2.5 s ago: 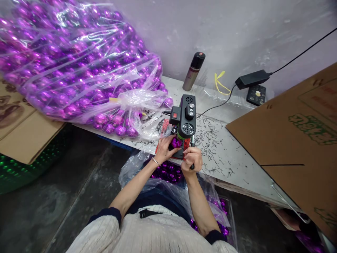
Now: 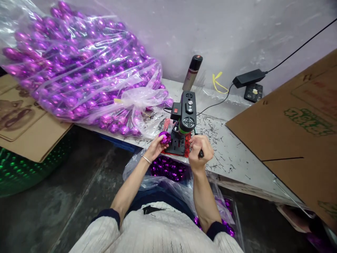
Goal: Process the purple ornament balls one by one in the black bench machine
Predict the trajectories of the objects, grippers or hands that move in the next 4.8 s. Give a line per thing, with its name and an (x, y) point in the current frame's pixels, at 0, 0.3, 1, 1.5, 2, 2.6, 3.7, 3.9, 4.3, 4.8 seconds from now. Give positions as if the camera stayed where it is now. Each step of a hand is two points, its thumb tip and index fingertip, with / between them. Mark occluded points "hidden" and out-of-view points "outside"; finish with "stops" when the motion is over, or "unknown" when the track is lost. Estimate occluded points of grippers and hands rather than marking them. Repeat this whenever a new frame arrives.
black machine lever handle: (201, 153) (201, 154) (199, 157) (194, 159) (193, 160) (192, 160) (197, 157) stops
purple ornament ball: (165, 138) (171, 140) (178, 141) (177, 140) (177, 141) (177, 141) hidden hidden hidden hidden
purple ornament ball: hidden hidden hidden hidden hidden hidden hidden hidden (154, 110) (163, 139)
left hand: (165, 135)/(166, 134) (176, 140)/(170, 133) (181, 146)/(176, 133) (181, 145)/(176, 134) (182, 146)/(176, 135) (181, 146)/(175, 135) (160, 132)/(163, 125) (151, 113)/(151, 110) (158, 113)/(154, 110) (166, 140)/(162, 132)
right hand: (196, 141)/(190, 148) (196, 142)/(189, 148) (194, 143)/(188, 149) (191, 148)/(185, 152) (190, 151)/(185, 153) (189, 152)/(184, 154) (192, 146)/(187, 153) stops

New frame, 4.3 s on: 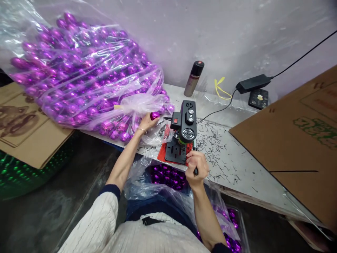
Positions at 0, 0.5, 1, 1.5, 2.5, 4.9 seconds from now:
black machine lever handle: (196, 170) (197, 170) (197, 170) (205, 164) (194, 171) (194, 171)
purple ornament ball: (155, 116) (163, 146) (161, 143) (171, 143) (178, 147) hidden
left hand: (159, 119)/(154, 116) (166, 149)/(163, 139) (158, 140)/(159, 136) (175, 146)/(170, 138) (182, 154)/(176, 141) unknown
right hand: (192, 158)/(186, 164) (192, 157)/(187, 164) (194, 157)/(187, 163) (199, 150)/(192, 157) (190, 162)/(185, 163) (191, 159)/(185, 164)

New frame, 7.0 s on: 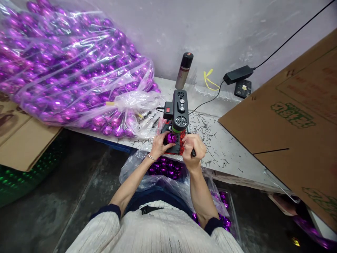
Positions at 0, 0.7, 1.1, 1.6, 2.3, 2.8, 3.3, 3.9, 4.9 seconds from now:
black machine lever handle: (193, 153) (186, 158) (184, 157) (192, 153) (189, 156) (189, 156) (189, 156) (197, 149) (187, 158)
purple ornament ball: (171, 138) (172, 139) (172, 138) (170, 152) hidden hidden hidden hidden hidden
purple ornament ball: hidden hidden hidden hidden hidden (151, 125) (154, 124) (166, 137) (172, 139)
left hand: (175, 144)/(170, 133) (176, 144)/(171, 133) (175, 144)/(170, 133) (174, 160)/(167, 138) (142, 119)/(137, 122) (150, 130)/(152, 121) (158, 127)/(154, 119) (170, 140)/(166, 132) (176, 144)/(171, 133)
right hand: (188, 140)/(182, 146) (183, 150)/(179, 152) (182, 150)/(178, 152) (189, 141)/(182, 148) (185, 144)/(180, 150) (185, 144)/(180, 150) (186, 144)/(180, 150) (191, 136)/(185, 144) (184, 149)/(179, 152)

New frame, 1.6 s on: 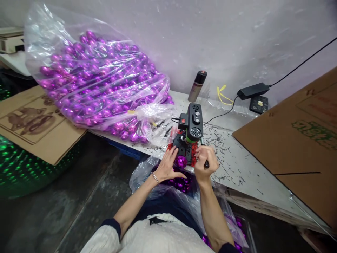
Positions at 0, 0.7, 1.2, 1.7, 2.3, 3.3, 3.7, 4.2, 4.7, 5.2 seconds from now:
black machine lever handle: (206, 164) (203, 166) (204, 166) (203, 166) (213, 160) (201, 169) (200, 170) (212, 162) (205, 165) (205, 166)
purple ornament ball: hidden hidden (163, 133) (167, 133) (178, 146) (184, 149) (184, 148) (184, 156) hidden hidden
left hand: (185, 170)/(180, 147) (156, 127)/(151, 129) (162, 138)/(165, 129) (171, 135)/(167, 128) (182, 149)/(178, 141) (188, 154)/(183, 142) (188, 154)/(183, 143) (187, 168)/(182, 150) (157, 123)/(155, 121) (159, 127)/(150, 123)
right hand: (204, 151)/(196, 157) (200, 154)/(194, 160) (200, 154)/(194, 160) (200, 154)/(194, 160) (206, 146)/(200, 154) (198, 159)/(192, 161) (198, 161)/(192, 162) (206, 150)/(199, 157) (201, 153)/(195, 160) (201, 153)/(195, 160)

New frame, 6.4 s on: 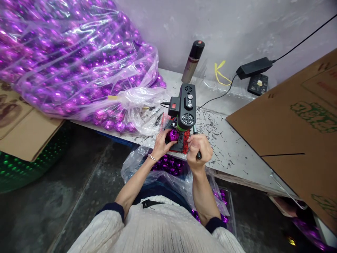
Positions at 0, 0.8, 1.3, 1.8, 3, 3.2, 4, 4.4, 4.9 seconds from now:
black machine lever handle: (199, 155) (192, 158) (191, 159) (188, 157) (193, 157) (193, 157) (202, 152) (201, 152) (195, 157)
purple ornament ball: hidden hidden hidden hidden hidden hidden (163, 133) (174, 136) (176, 135)
purple ornament ball: hidden hidden hidden hidden (144, 96) (145, 100) (153, 117) stops
purple ornament ball: hidden hidden hidden hidden (154, 99) (160, 104) stops
left hand: (177, 141)/(172, 129) (179, 143)/(176, 130) (179, 143)/(175, 131) (179, 143)/(175, 131) (139, 100)/(136, 94) unknown
right hand: (193, 141)/(188, 148) (188, 149)/(183, 150) (188, 150)/(183, 151) (186, 150)/(181, 152) (190, 146)/(184, 151) (190, 146)/(184, 151) (196, 139)/(189, 147) (196, 139)/(188, 145) (190, 145)/(184, 149)

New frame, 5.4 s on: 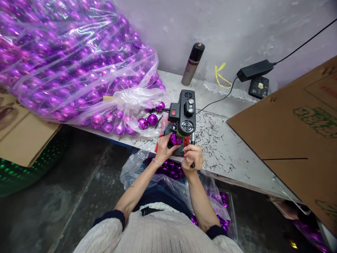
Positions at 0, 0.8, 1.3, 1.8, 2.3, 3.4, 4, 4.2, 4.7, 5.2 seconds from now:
black machine lever handle: (193, 164) (204, 157) (197, 161) (198, 162) (201, 160) (193, 164) (187, 161) (192, 162) (195, 162) (197, 161)
purple ornament ball: (152, 120) (152, 120) (152, 120) (154, 119) (170, 141) (176, 139) (176, 140) (176, 141) (170, 181) hidden
left hand: (180, 145)/(173, 133) (180, 145)/(174, 132) (164, 143)/(161, 131) (160, 125)/(153, 112) (174, 143)/(168, 134) (180, 145)/(176, 132) (180, 143)/(176, 132) (180, 143)/(176, 131) (166, 146)/(161, 132) unknown
right hand: (189, 155)/(183, 155) (199, 144)/(190, 152) (194, 148)/(186, 155) (194, 148)/(187, 155) (196, 146)/(189, 153) (189, 154)/(183, 155) (187, 154)/(181, 157) (191, 151)/(184, 155) (192, 149)/(185, 156) (194, 148)/(186, 155)

